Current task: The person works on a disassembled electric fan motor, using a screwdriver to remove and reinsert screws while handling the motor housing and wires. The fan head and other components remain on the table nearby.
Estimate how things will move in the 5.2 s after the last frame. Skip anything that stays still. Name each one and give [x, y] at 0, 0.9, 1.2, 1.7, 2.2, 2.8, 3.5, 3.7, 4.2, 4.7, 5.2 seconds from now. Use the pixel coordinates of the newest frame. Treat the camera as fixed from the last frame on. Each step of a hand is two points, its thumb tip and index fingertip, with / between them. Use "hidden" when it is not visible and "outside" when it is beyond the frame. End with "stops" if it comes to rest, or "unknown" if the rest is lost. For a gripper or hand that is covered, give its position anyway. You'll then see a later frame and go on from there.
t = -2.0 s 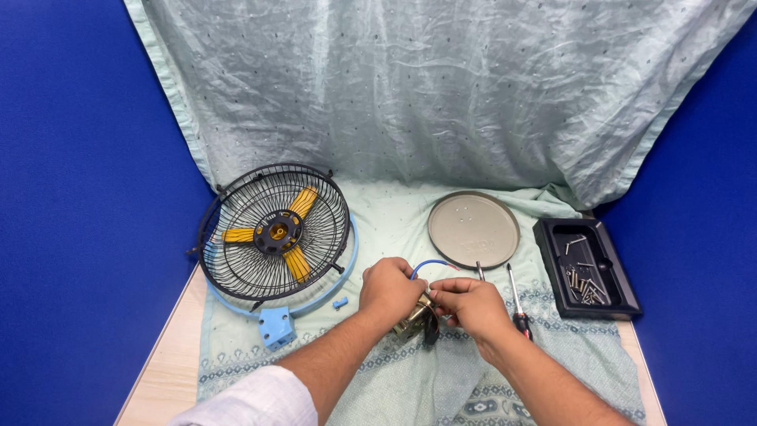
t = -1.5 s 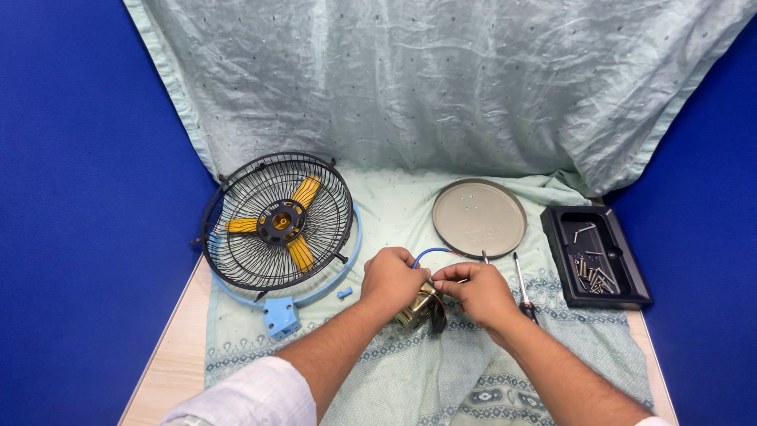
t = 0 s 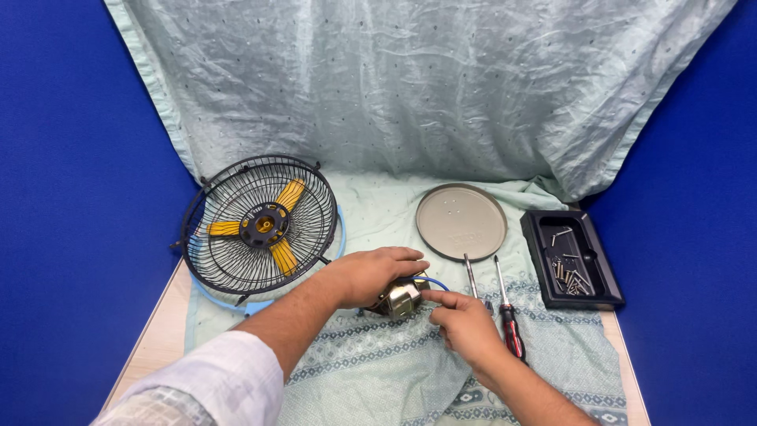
brass-coloured fan motor with blue wire: [402, 295] [394, 277] stops
left hand: [388, 293]/[427, 264] [422, 318]/[425, 311] [416, 326]/[417, 323] [385, 312]/[389, 313] [395, 305]/[397, 304] [388, 301]/[395, 302] [394, 303]/[398, 306] [394, 303]/[398, 304] [391, 296]/[395, 303] [392, 300]/[394, 305] [387, 293]/[395, 302]
right hand: [434, 317]/[420, 296] [432, 311]/[420, 292] [425, 311]/[412, 298] [420, 301]/[425, 293] [406, 291]/[406, 292] stops

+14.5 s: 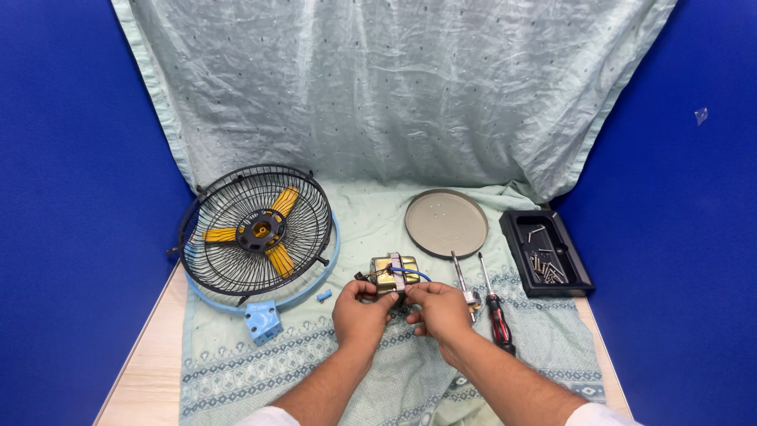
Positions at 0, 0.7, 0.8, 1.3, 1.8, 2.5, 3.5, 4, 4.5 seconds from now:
brass-coloured fan motor with blue wire: [394, 277] [395, 278] [395, 278] [395, 278] [394, 279] [393, 282] [391, 261] [399, 263] [391, 262]
left hand: [395, 295]/[378, 293] [387, 300]/[377, 290] [391, 294]/[376, 290] [391, 289]/[376, 292] [373, 300]/[370, 290] [374, 257]/[361, 267] [378, 276]/[373, 253] [397, 257]/[410, 247] [439, 292]/[456, 288]
right hand: [409, 289]/[405, 293] [408, 288]/[405, 294] [408, 289]/[404, 293] [408, 288]/[405, 294] [408, 291]/[404, 294] [399, 267]/[399, 281] [415, 281]/[409, 263] [543, 270]/[546, 265] [538, 261]/[530, 252]

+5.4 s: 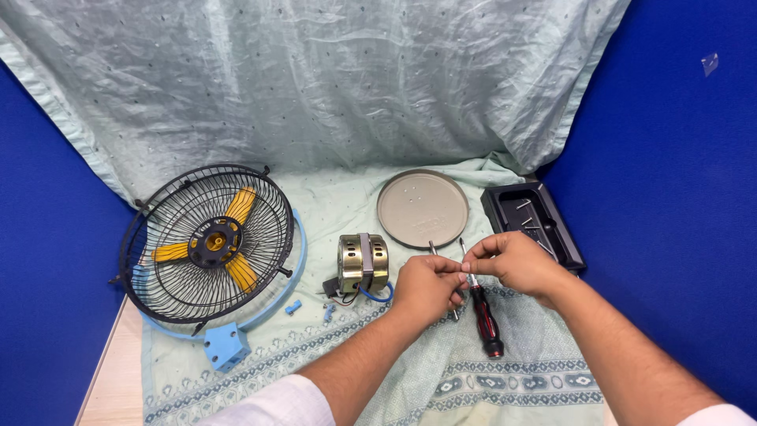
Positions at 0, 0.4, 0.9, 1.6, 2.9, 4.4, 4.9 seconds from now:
long metal screw: [464, 271] [440, 271] [442, 272] hidden hidden hidden hidden
long metal screw: hidden hidden hidden [418, 295] [383, 276] hidden hidden
left hand: [463, 275]/[466, 275] [438, 269]/[440, 266] [443, 273]/[443, 270] [413, 279]/[420, 278] [336, 284]/[337, 281] [344, 296]/[348, 290] [347, 291]/[346, 286]
right hand: [469, 265]/[468, 268] [521, 236]/[520, 228] [522, 237]/[525, 235] [421, 289]/[424, 286] [401, 280]/[400, 279] [375, 285]/[378, 291] [359, 283]/[366, 300]

